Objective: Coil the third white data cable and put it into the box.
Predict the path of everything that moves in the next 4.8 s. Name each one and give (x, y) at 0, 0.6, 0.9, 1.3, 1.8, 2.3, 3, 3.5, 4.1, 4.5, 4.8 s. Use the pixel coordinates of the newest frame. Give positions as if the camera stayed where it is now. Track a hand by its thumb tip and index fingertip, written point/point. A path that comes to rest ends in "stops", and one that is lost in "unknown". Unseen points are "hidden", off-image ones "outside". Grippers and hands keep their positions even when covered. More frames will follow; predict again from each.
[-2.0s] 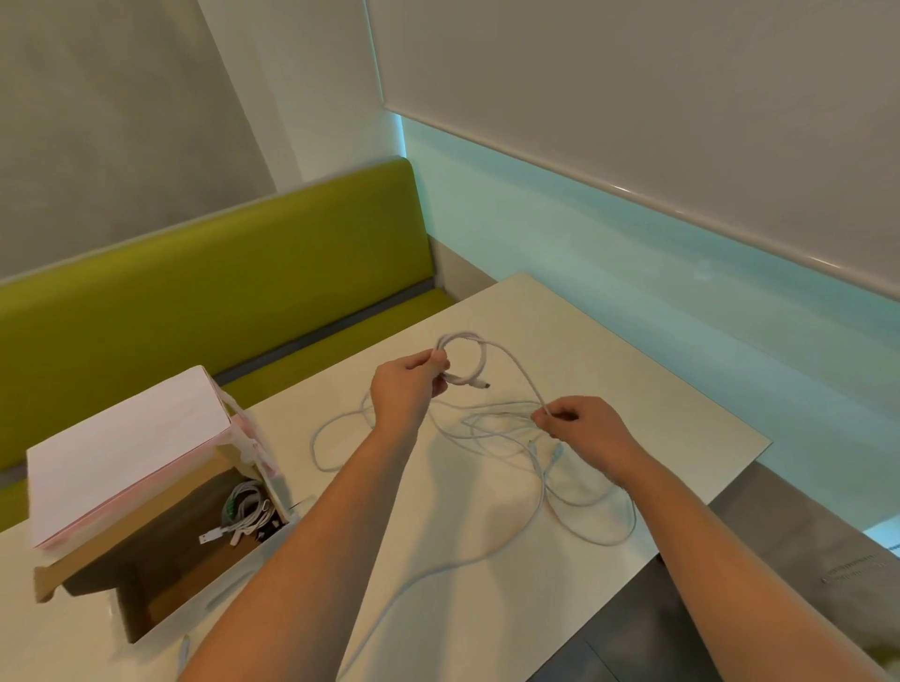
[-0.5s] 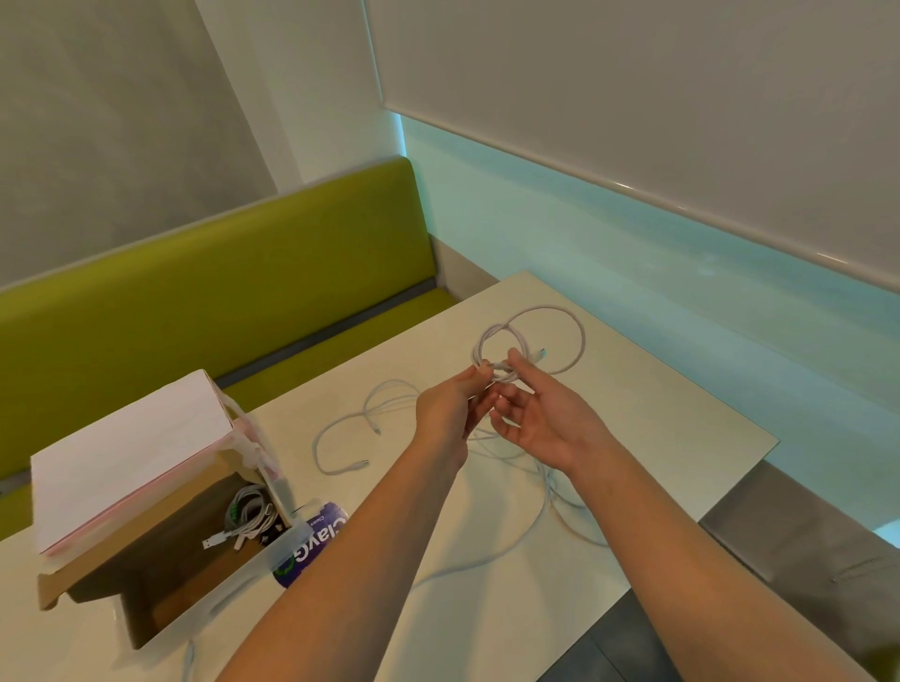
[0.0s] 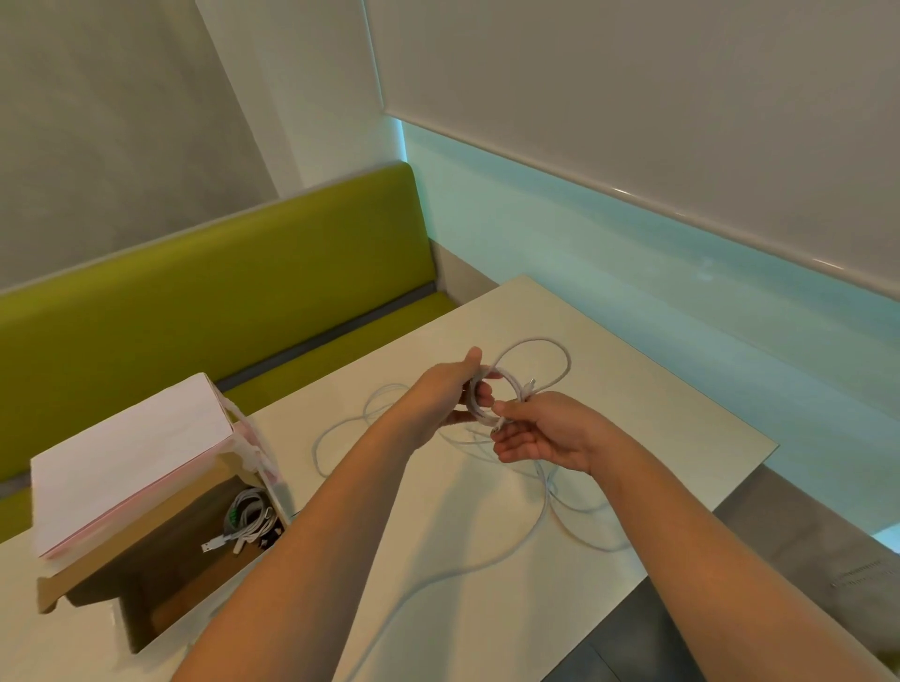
white data cable: (506, 380) (487, 357) (490, 359) (484, 394) (464, 373) (467, 377) (487, 378) (487, 371) (494, 392) (499, 387) (500, 384)
left hand: (474, 348)/(500, 376) (456, 345)/(473, 359) (460, 354)/(480, 366) (483, 363)/(497, 400) (453, 365)/(461, 367) (445, 357)/(458, 366) (463, 357)/(481, 360) (462, 369)/(477, 375) (468, 396)/(482, 394) (476, 392)/(486, 391) (475, 390)/(482, 387)
right hand: (490, 408)/(490, 427) (486, 406)/(502, 407) (497, 404)/(501, 402) (513, 424)/(513, 420) (525, 409)/(517, 409) (536, 424)/(533, 428) (530, 374)/(535, 392) (547, 392)/(527, 397) (542, 382)/(537, 390) (524, 377)/(501, 396) (496, 410)/(498, 408)

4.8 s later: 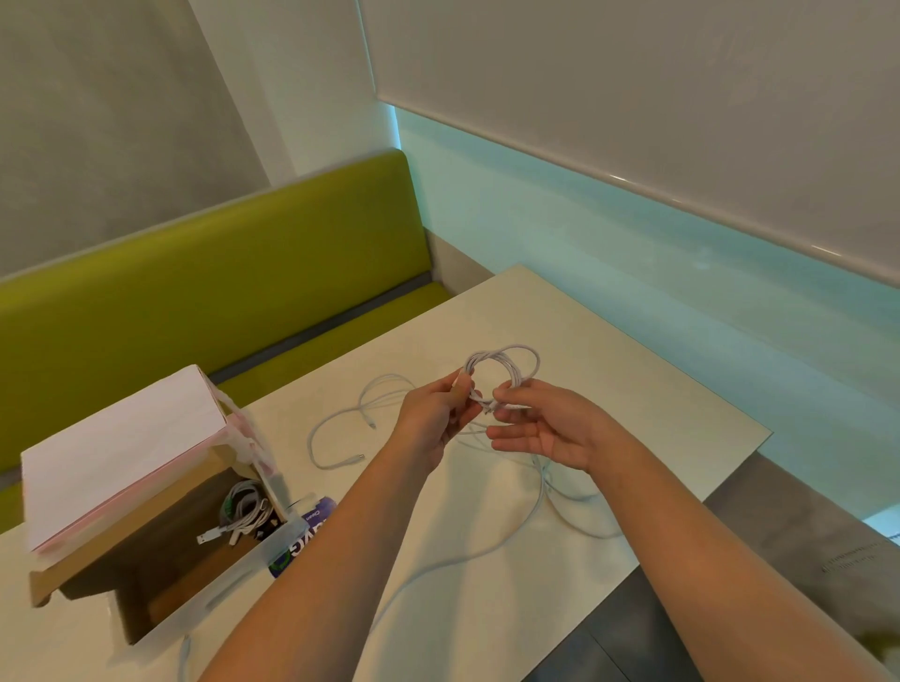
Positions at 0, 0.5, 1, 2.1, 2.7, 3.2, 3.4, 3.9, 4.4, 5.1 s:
white data cable: (495, 374) (483, 363) (486, 377) (493, 373) (497, 386) (502, 384) (495, 385) (486, 425) (477, 417) (452, 429)
left hand: (469, 380)/(478, 377) (458, 362)/(467, 361) (478, 391)/(476, 379) (483, 384)/(475, 376) (482, 383)/(492, 398) (483, 386)/(491, 395) (477, 390)/(486, 396) (501, 388)/(501, 402) (468, 387)/(481, 395) (446, 396)/(457, 395)
right hand: (491, 400)/(493, 398) (506, 438)/(506, 435) (511, 409)/(499, 408) (523, 377)/(509, 379) (520, 379)/(499, 394) (489, 391)/(499, 404) (486, 396)/(503, 399) (492, 411)/(506, 385) (490, 404)/(501, 403) (463, 425)/(474, 406)

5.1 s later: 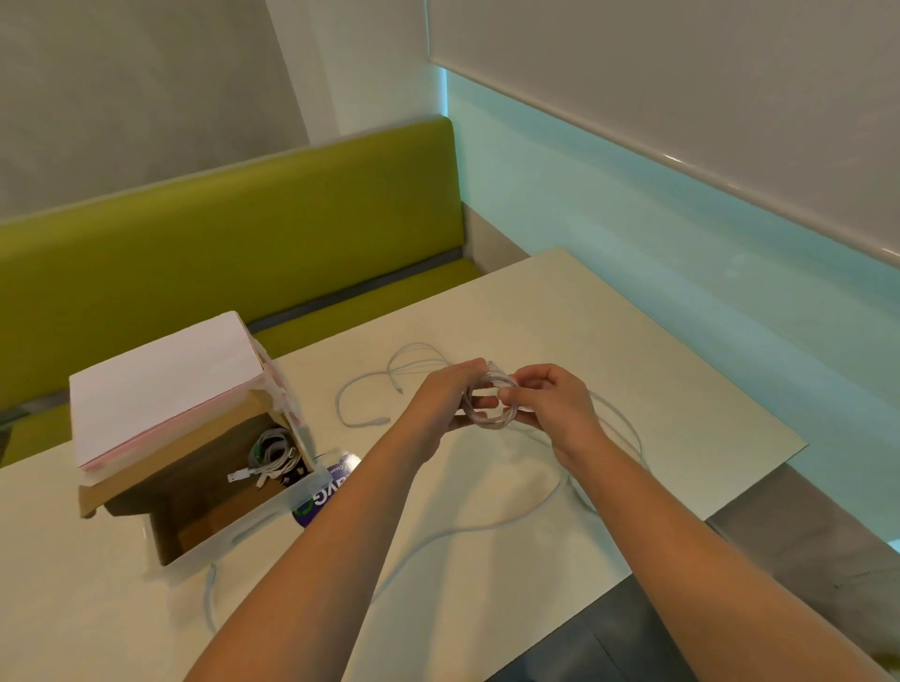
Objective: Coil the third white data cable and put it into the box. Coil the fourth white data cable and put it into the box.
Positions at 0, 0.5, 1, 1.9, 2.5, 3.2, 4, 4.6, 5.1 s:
white data cable: (491, 398) (408, 423) (342, 448) (265, 473) (263, 478) stops
white data cable: (527, 513) (527, 513) (527, 513) (527, 513) (527, 513) (527, 513) (533, 509) (530, 421) (502, 351)
left hand: (487, 366)/(497, 367) (398, 407)/(404, 401) (327, 432)/(337, 428) (253, 468)/(247, 481) (249, 458)/(247, 474) (320, 540)/(319, 539) (318, 555)/(329, 572) (328, 425)/(344, 453) (357, 418)/(368, 436)
right hand: (500, 396)/(513, 379) (407, 400)/(422, 404) (335, 430)/(343, 426) (288, 448)/(290, 450) (294, 451)/(296, 442) (364, 563)/(359, 561) (389, 539)/(382, 522) (349, 434)/(353, 437) (470, 372)/(472, 374)

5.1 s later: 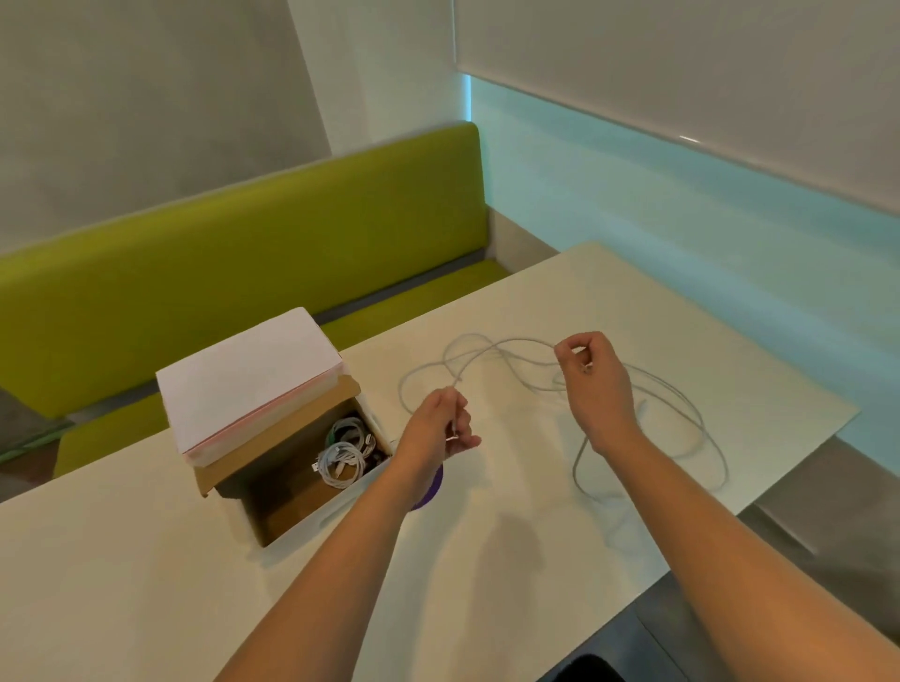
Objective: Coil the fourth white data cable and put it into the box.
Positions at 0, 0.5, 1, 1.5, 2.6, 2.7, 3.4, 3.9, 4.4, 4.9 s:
white data cable: (541, 343) (553, 364) (576, 375) (594, 333) (609, 223) (610, 225) (622, 248) (578, 301) (596, 321) (612, 317)
left hand: (451, 394)/(465, 409) (508, 302)/(530, 297) (547, 358)/(565, 325) (551, 345)/(575, 364) (524, 259)/(543, 262) (526, 265)/(543, 267) (507, 250)/(534, 245) (526, 236)/(535, 226) (569, 312)/(576, 339) (577, 287)/(573, 316)
right hand: (562, 344)/(562, 347) (553, 377)/(555, 372) (578, 394)/(576, 394) (597, 325)/(595, 333) (645, 254)/(646, 251) (640, 257)/(643, 255) (645, 269)/(627, 285) (590, 322)/(590, 332) (613, 307)/(615, 327) (618, 299)/(616, 314)

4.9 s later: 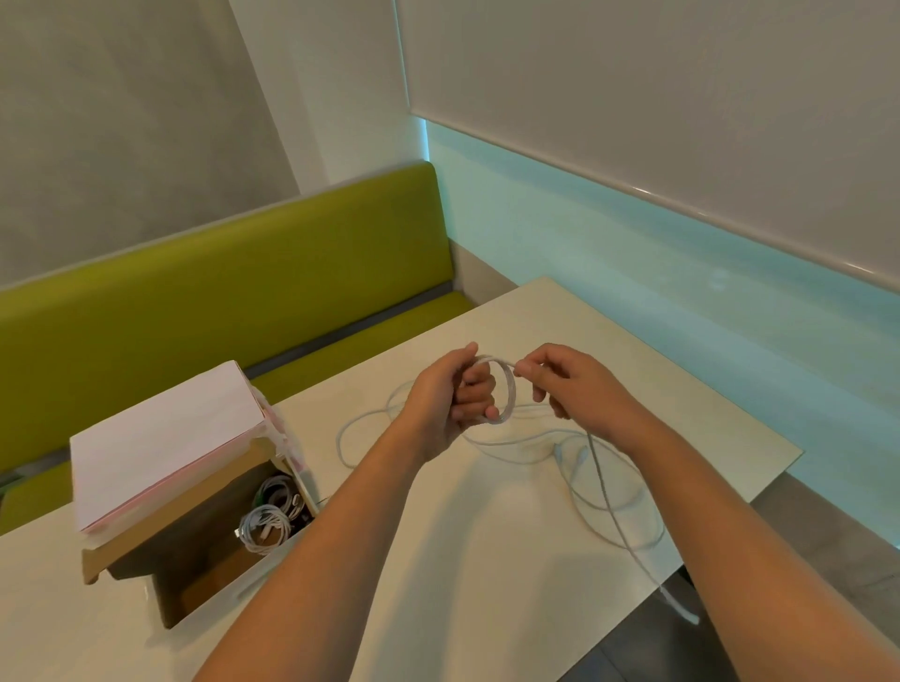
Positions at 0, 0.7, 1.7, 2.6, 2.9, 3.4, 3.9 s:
white data cable: (506, 382) (498, 363) (507, 381) (513, 380) (515, 375) (510, 366) (481, 343)
left hand: (479, 348)/(469, 381) (456, 338)/(455, 361) (476, 343)/(506, 366) (503, 366)/(500, 356) (500, 369)/(505, 365) (491, 354)/(494, 355) (451, 340)/(459, 340)
right hand: (518, 361)/(520, 374) (525, 374)/(509, 373) (528, 367)/(517, 380) (530, 366)/(517, 377) (535, 358)/(521, 369) (532, 349)/(516, 356) (542, 397)/(532, 401)

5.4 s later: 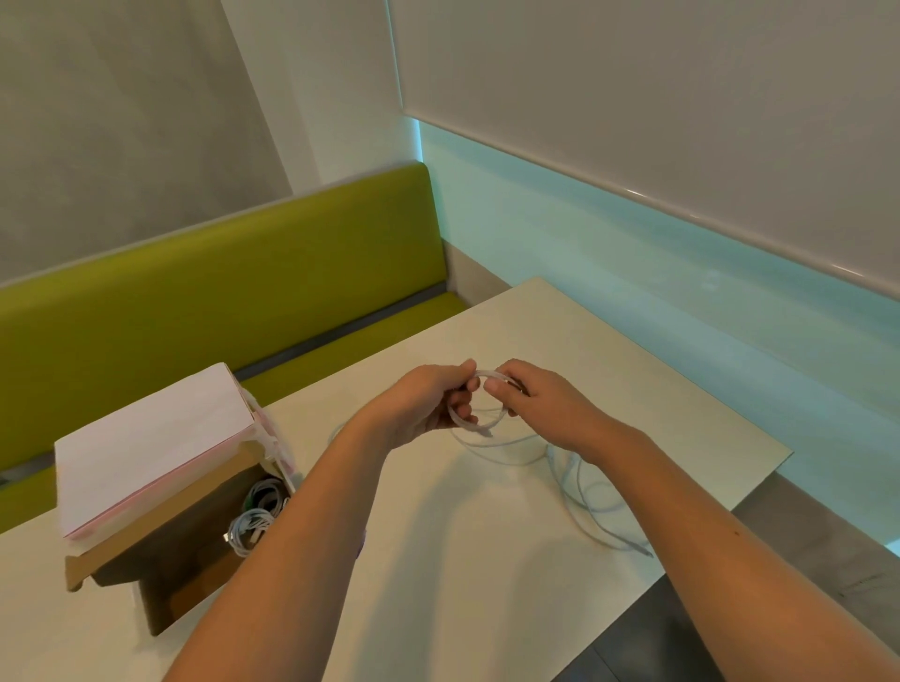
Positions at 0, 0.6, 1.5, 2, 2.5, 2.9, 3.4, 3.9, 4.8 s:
white data cable: (480, 401) (481, 411) (487, 417) (463, 392) (464, 372) (474, 382) (497, 397) (497, 389) (452, 351)
left hand: (475, 362)/(477, 391) (488, 362)/(486, 402) (486, 369)/(500, 392) (445, 352)/(465, 363) (437, 344)/(455, 345) (446, 359)/(464, 361) (474, 380)/(485, 376) (479, 370)/(486, 373) (426, 339)/(432, 334)
right hand: (487, 378)/(493, 396) (491, 383)/(492, 399) (487, 383)/(480, 385) (521, 400)/(505, 402) (515, 475)/(503, 481) (520, 438)/(513, 436) (515, 393)/(528, 390) (495, 380)/(495, 361) (538, 420)/(534, 416)

